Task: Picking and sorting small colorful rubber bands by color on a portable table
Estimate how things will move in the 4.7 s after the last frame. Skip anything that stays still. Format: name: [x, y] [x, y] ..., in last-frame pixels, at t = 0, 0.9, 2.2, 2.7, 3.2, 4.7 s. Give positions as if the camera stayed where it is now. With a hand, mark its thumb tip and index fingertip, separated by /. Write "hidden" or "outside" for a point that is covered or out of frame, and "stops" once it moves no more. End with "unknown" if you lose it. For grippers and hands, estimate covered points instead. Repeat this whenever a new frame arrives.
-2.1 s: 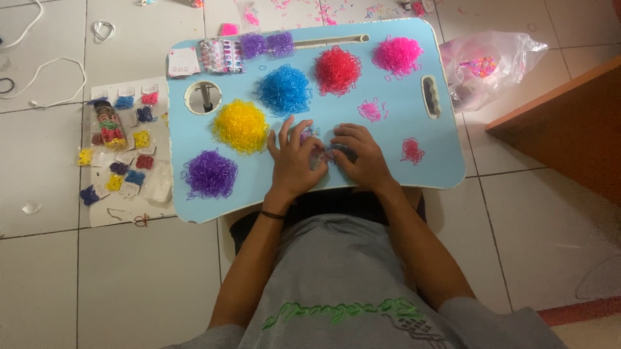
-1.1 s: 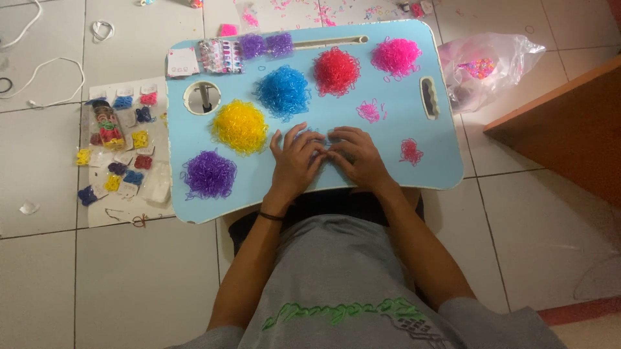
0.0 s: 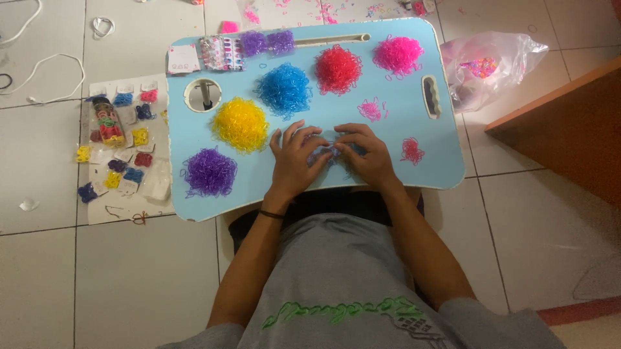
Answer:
left hand: [330, 153]/[326, 146] [324, 149]/[324, 148] [312, 143]/[315, 138] [312, 145]/[312, 139] [313, 146]/[313, 139] [314, 146]/[321, 135]
right hand: [337, 146]/[337, 145] [379, 129]/[381, 131] [321, 165]/[324, 140] [327, 159]/[327, 147] [323, 163]/[324, 147] [343, 142]/[345, 125]

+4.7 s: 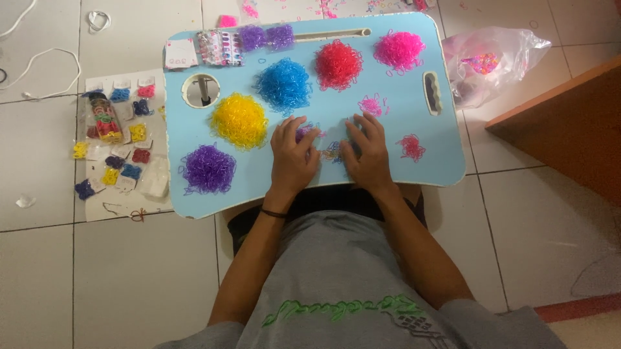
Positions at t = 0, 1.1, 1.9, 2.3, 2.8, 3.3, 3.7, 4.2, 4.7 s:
left hand: [314, 143]/[320, 132] [313, 144]/[317, 130] [314, 145]/[320, 140] [309, 142]/[316, 136] [317, 145]/[323, 139] [314, 145]/[321, 132] [317, 147]/[325, 137] [319, 149]/[328, 141] [323, 152]/[329, 151]
right hand: [343, 139]/[345, 122] [410, 146]/[408, 143] [356, 170]/[362, 142] [317, 162]/[332, 124] [325, 157]/[333, 132] [321, 154]/[328, 133] [334, 146]/[337, 121] [346, 136]/[340, 119] [363, 132]/[353, 116]

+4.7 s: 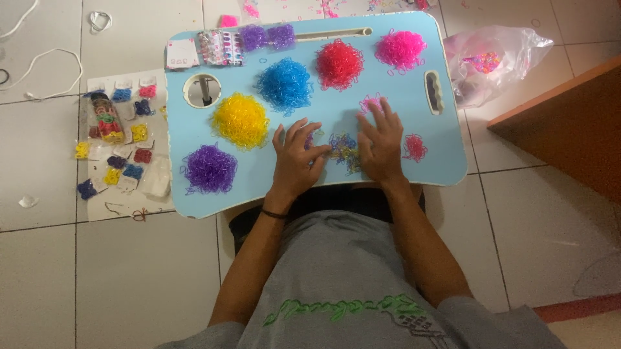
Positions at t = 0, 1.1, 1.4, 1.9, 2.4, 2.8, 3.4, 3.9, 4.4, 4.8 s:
left hand: [323, 151]/[330, 150] [320, 147]/[327, 138] [323, 150]/[334, 136] [324, 153]/[334, 143] [324, 152]/[332, 143] [320, 151]/[326, 144] [328, 152]/[330, 148] [326, 150]/[327, 144] [328, 150]/[331, 141] [329, 140]/[328, 135]
right hand: [364, 131]/[354, 116] [355, 143]/[344, 137] [358, 141]/[347, 137] [355, 144]/[343, 141] [340, 144]/[340, 141] [345, 139]/[347, 138] [336, 152]/[337, 150] [350, 137]/[348, 136] [345, 139]/[343, 133] [346, 135]/[342, 121]

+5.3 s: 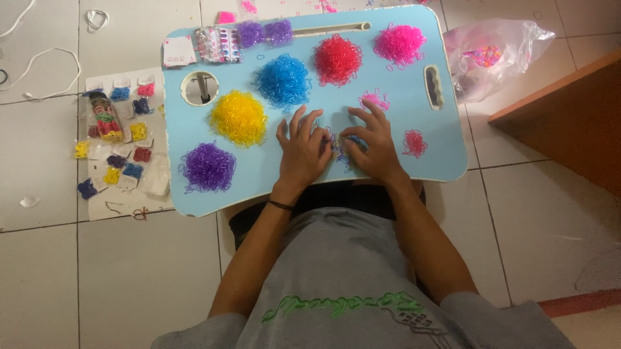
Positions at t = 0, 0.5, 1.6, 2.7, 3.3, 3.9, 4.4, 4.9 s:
left hand: [329, 140]/[327, 137] [329, 140]/[324, 136] [331, 141]/[330, 142] [331, 143]/[329, 139] [333, 142]/[334, 141] [338, 152]/[337, 146] [332, 145]/[331, 144] [332, 144]/[328, 144]
right hand: [346, 138]/[341, 134] [340, 140]/[337, 135] [338, 141]/[335, 136] [343, 134]/[342, 132] [340, 142]/[340, 141] [364, 118]/[364, 117] [342, 139]/[342, 135] [352, 131]/[353, 133]

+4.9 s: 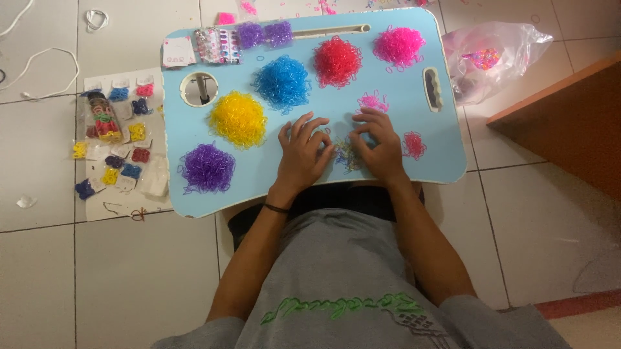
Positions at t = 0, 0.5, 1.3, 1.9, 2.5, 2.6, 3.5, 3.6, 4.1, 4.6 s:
right hand: [351, 132]/[353, 134] [363, 122]/[361, 119] [337, 150]/[337, 147] [339, 148]/[338, 149] [335, 151]/[335, 150] [336, 149]/[337, 149] [342, 142]/[341, 141] [349, 134]/[348, 133] [374, 122]/[373, 115] [372, 124]/[367, 118]

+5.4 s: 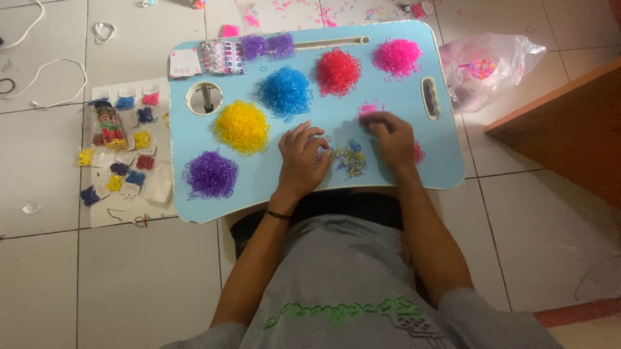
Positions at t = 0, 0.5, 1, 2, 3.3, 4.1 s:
small pile of mixed-color rubber bands: [349, 160] [349, 160] [345, 159] [326, 148] [348, 154] [322, 154]
left hand: [330, 150]/[326, 147] [328, 150]/[326, 147] [324, 143]/[323, 143] [316, 140]/[317, 136] [309, 138]/[312, 134] [305, 136]/[306, 131]
right hand: [375, 123]/[364, 116] [397, 107]/[385, 99] [335, 176]/[358, 136] [332, 146]/[331, 137] [427, 138]/[425, 131] [326, 160]/[324, 145]

